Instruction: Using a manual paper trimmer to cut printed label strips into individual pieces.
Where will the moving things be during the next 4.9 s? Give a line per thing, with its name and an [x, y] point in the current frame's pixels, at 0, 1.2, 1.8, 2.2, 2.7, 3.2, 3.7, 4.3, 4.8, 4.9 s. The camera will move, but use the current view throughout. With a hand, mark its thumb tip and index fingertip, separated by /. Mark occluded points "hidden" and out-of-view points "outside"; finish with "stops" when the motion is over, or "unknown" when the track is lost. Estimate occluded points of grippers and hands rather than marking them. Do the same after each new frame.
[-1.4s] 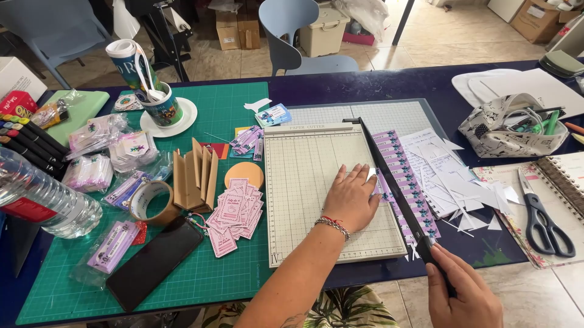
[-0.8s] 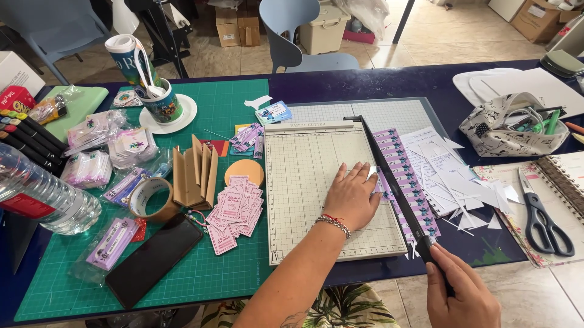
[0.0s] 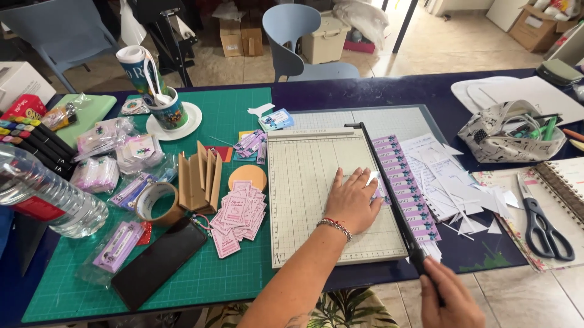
long purple printed label strip: [407, 188] [407, 188] [407, 188] [407, 188] [407, 188] [411, 194] [414, 187] [433, 194] stops
small stack of cut purple name labels: [378, 188] [379, 187] [380, 187] [379, 186] [381, 187] [384, 192] [391, 188] [408, 183] [429, 182] [430, 181]
left hand: [382, 199]/[376, 181] [387, 197]/[380, 178] [387, 196]/[379, 177] [388, 196]/[380, 177] [387, 198]/[379, 179] [388, 201]/[380, 181] [397, 197]/[387, 177] [414, 196]/[418, 176] [432, 199]/[419, 174] [433, 198]/[421, 172]
right hand: [423, 274]/[427, 261] [432, 262]/[434, 249] [429, 266]/[431, 252] [429, 266]/[432, 252] [431, 274]/[424, 263] [399, 223]/[389, 166] [402, 213]/[393, 162] [420, 215]/[420, 162] [426, 213]/[432, 157] [428, 212]/[436, 155]

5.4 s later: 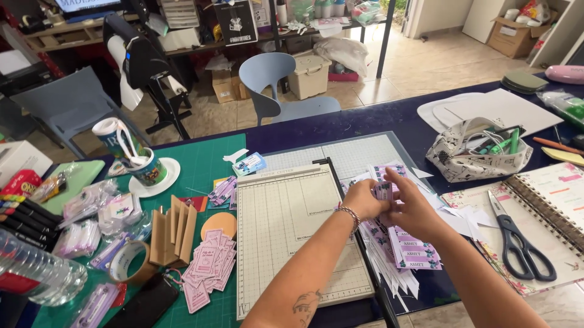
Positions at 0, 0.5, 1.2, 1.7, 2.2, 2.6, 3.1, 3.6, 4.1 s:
small stack of cut purple name labels: [382, 192] [338, 214] [310, 256] [313, 324] [297, 275] [290, 289] [277, 292] [265, 300] [270, 302]
left hand: [391, 209]/[382, 195] [336, 212]/[333, 193] [310, 262]/[324, 231] [304, 313]/[307, 302] [294, 283]/[294, 269] [271, 297]/[280, 284] [260, 303]/[271, 291] [260, 321]/[258, 286] [261, 319]/[257, 299]
right hand: [387, 219]/[387, 168] [353, 221]/[350, 207] [324, 298]/[312, 258] outside/[307, 302] [311, 293]/[308, 290] [309, 290]/[300, 266] [293, 292]/[286, 278] [290, 297]/[278, 293] [284, 314]/[284, 297]

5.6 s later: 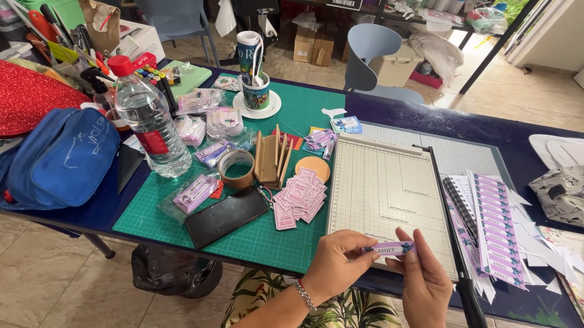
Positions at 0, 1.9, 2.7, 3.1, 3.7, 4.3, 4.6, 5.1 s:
black paper trimmer blade arm: [453, 230] [453, 230] [453, 230] [453, 230] [453, 230] [453, 230] [453, 230] [468, 233]
long purple printed label strip: [497, 228] [499, 226] [551, 237] [564, 225] [466, 186] [363, 224] [370, 225] [374, 225]
small stack of cut purple name labels: [388, 249] [323, 136] hidden hidden hidden hidden hidden hidden
left hand: [379, 256]/[378, 242] [314, 138]/[315, 136] [344, 162]/[345, 153] [363, 191]/[367, 177] [420, 223]/[456, 209] [401, 252]/[407, 235] [407, 255]/[408, 241] [430, 251]/[427, 227]
right hand: [407, 255]/[414, 230] [492, 272]/[516, 256] [545, 276]/[568, 252] [581, 272]/outside [491, 250]/[495, 238] [469, 270]/[469, 264] [447, 325]/[463, 291] [492, 310]/[504, 279]

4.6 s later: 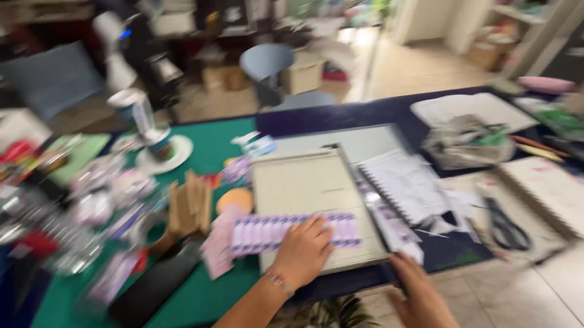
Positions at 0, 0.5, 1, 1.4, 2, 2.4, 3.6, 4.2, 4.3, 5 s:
black paper trimmer blade arm: [370, 217] [375, 207] [376, 209] [375, 206] [375, 208] [374, 210] stops
long purple printed label strip: [297, 232] [300, 230] [317, 222] [312, 224] stops
left hand: [333, 247]/[331, 234] [349, 236]/[344, 214] [364, 225]/[355, 204] [359, 227]/[349, 205] [366, 223]/[357, 203] [366, 223]/[358, 203] stops
right hand: [391, 292]/[392, 257] [405, 268]/[406, 237] [405, 265]/[404, 239] [410, 260]/[409, 235] [405, 263]/[402, 242] [404, 265]/[401, 246] [403, 269]/[401, 250] [403, 269]/[400, 249] [402, 269]/[400, 250] [401, 273]/[399, 256]

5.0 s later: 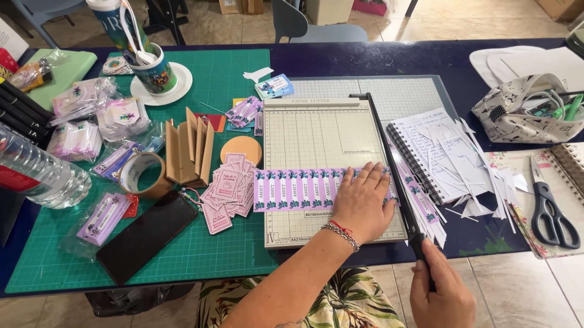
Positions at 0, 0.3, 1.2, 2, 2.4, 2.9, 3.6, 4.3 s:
black paper trimmer blade arm: [400, 187] [403, 186] [406, 186] [414, 180] [412, 178] [417, 183] [406, 186] [404, 187]
left hand: [397, 200]/[389, 174] [400, 202]/[389, 169] [387, 195]/[379, 168] [392, 164]/[386, 172] [405, 170]/[397, 162] [401, 242]/[376, 243] [391, 196]/[387, 172] [390, 196]/[387, 172]
right hand: [423, 261]/[426, 243] [431, 262]/[439, 241] [430, 259]/[435, 237] [463, 249]/[464, 216] [466, 247]/[464, 216] [443, 257]/[459, 228] [429, 263]/[437, 235] [429, 263]/[434, 238]

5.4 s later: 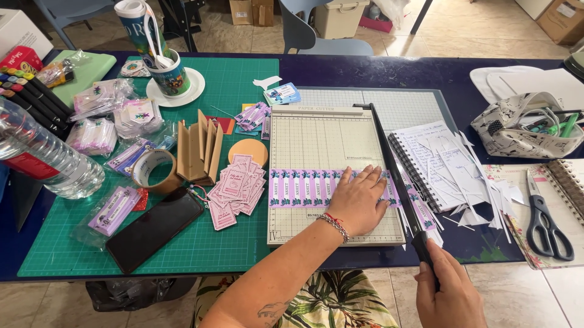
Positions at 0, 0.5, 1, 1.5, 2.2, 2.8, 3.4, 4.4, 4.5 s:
left hand: [389, 201]/[387, 178] [391, 202]/[386, 180] [394, 194]/[386, 171] [382, 199]/[376, 175] [382, 196]/[377, 172] [381, 195]/[376, 172] [381, 195]/[377, 172] [391, 196]/[384, 168] [390, 196]/[383, 171]

